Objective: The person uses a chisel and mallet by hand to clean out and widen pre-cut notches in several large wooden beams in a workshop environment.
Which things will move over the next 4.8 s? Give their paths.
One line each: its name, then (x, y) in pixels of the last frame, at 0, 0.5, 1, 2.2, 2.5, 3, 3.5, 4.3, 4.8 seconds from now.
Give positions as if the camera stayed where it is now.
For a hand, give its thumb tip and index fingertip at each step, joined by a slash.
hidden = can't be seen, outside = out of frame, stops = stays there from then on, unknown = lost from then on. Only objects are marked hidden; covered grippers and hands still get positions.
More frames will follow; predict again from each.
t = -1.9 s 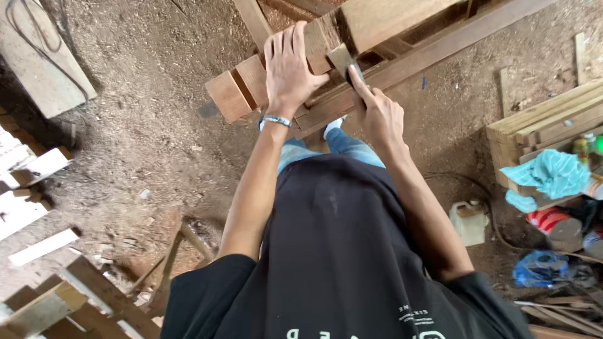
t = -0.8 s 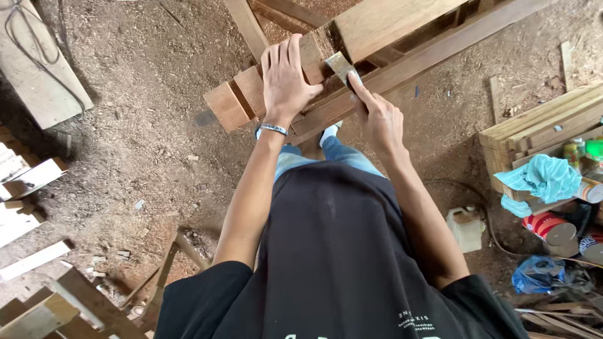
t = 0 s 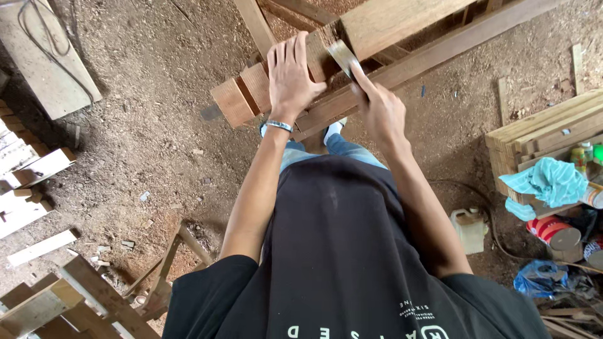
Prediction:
metal scraper with black and orange handle: (355, 72) (356, 68) (345, 48) (351, 84) (347, 67) (413, 106) (409, 103) (421, 85) (409, 82)
left hand: (322, 86)/(300, 32) (328, 80)/(303, 27) (328, 81)/(303, 31) (312, 84)/(301, 32) (323, 83)/(300, 29) (337, 85)/(307, 23) (366, 67)/(345, 29) (378, 84)/(355, 60) (352, 113)/(335, 100)
right hand: (353, 88)/(352, 63) (357, 86)/(353, 61) (351, 70)/(350, 43) (353, 95)/(351, 70) (352, 77)/(351, 51) (402, 117)/(399, 105) (400, 116)/(398, 105) (415, 100)/(412, 89) (405, 97)/(403, 87)

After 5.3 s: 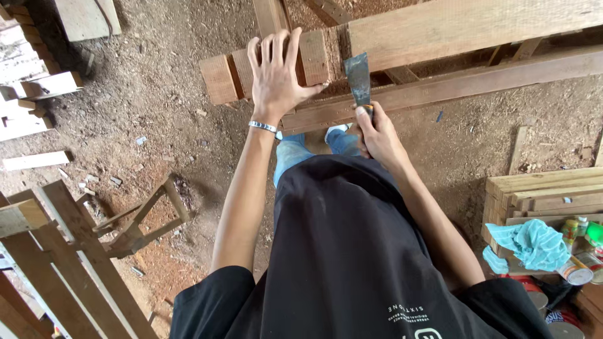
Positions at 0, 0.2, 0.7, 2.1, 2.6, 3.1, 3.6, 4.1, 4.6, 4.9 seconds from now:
metal scraper with black and orange handle: (363, 101) (357, 100) (347, 107) (347, 80) (349, 96) (361, 71) (354, 73) (360, 85) (347, 87) (355, 88)
left hand: (323, 92)/(295, 28) (320, 92)/(296, 24) (317, 87)/(294, 19) (314, 81)/(298, 15) (322, 81)/(295, 17) (318, 82)/(290, 16) (315, 84)/(291, 20) (313, 82)/(287, 20) (319, 77)/(290, 11) (316, 79)/(288, 11)
right hand: (361, 111)/(354, 116) (357, 99)/(347, 113) (342, 96)/(337, 118) (343, 67)/(339, 93) (346, 93)/(338, 113) (366, 92)/(370, 60) (366, 105)/(355, 63) (351, 101)/(365, 83) (346, 101)/(347, 91) (343, 101)/(355, 98)

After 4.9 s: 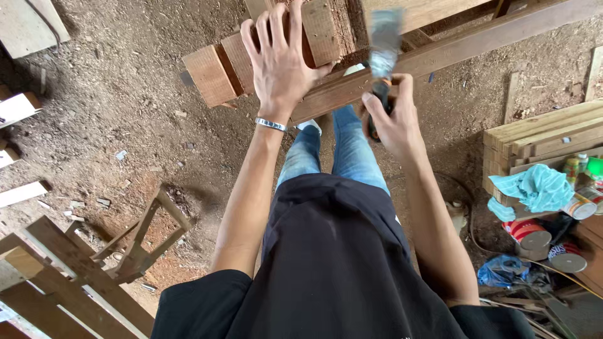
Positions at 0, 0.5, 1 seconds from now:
metal scraper with black and orange handle: (382, 75) (359, 78) (353, 52)
right hand: (371, 93)/(381, 86) (357, 90)/(350, 104) (354, 67)/(349, 88)

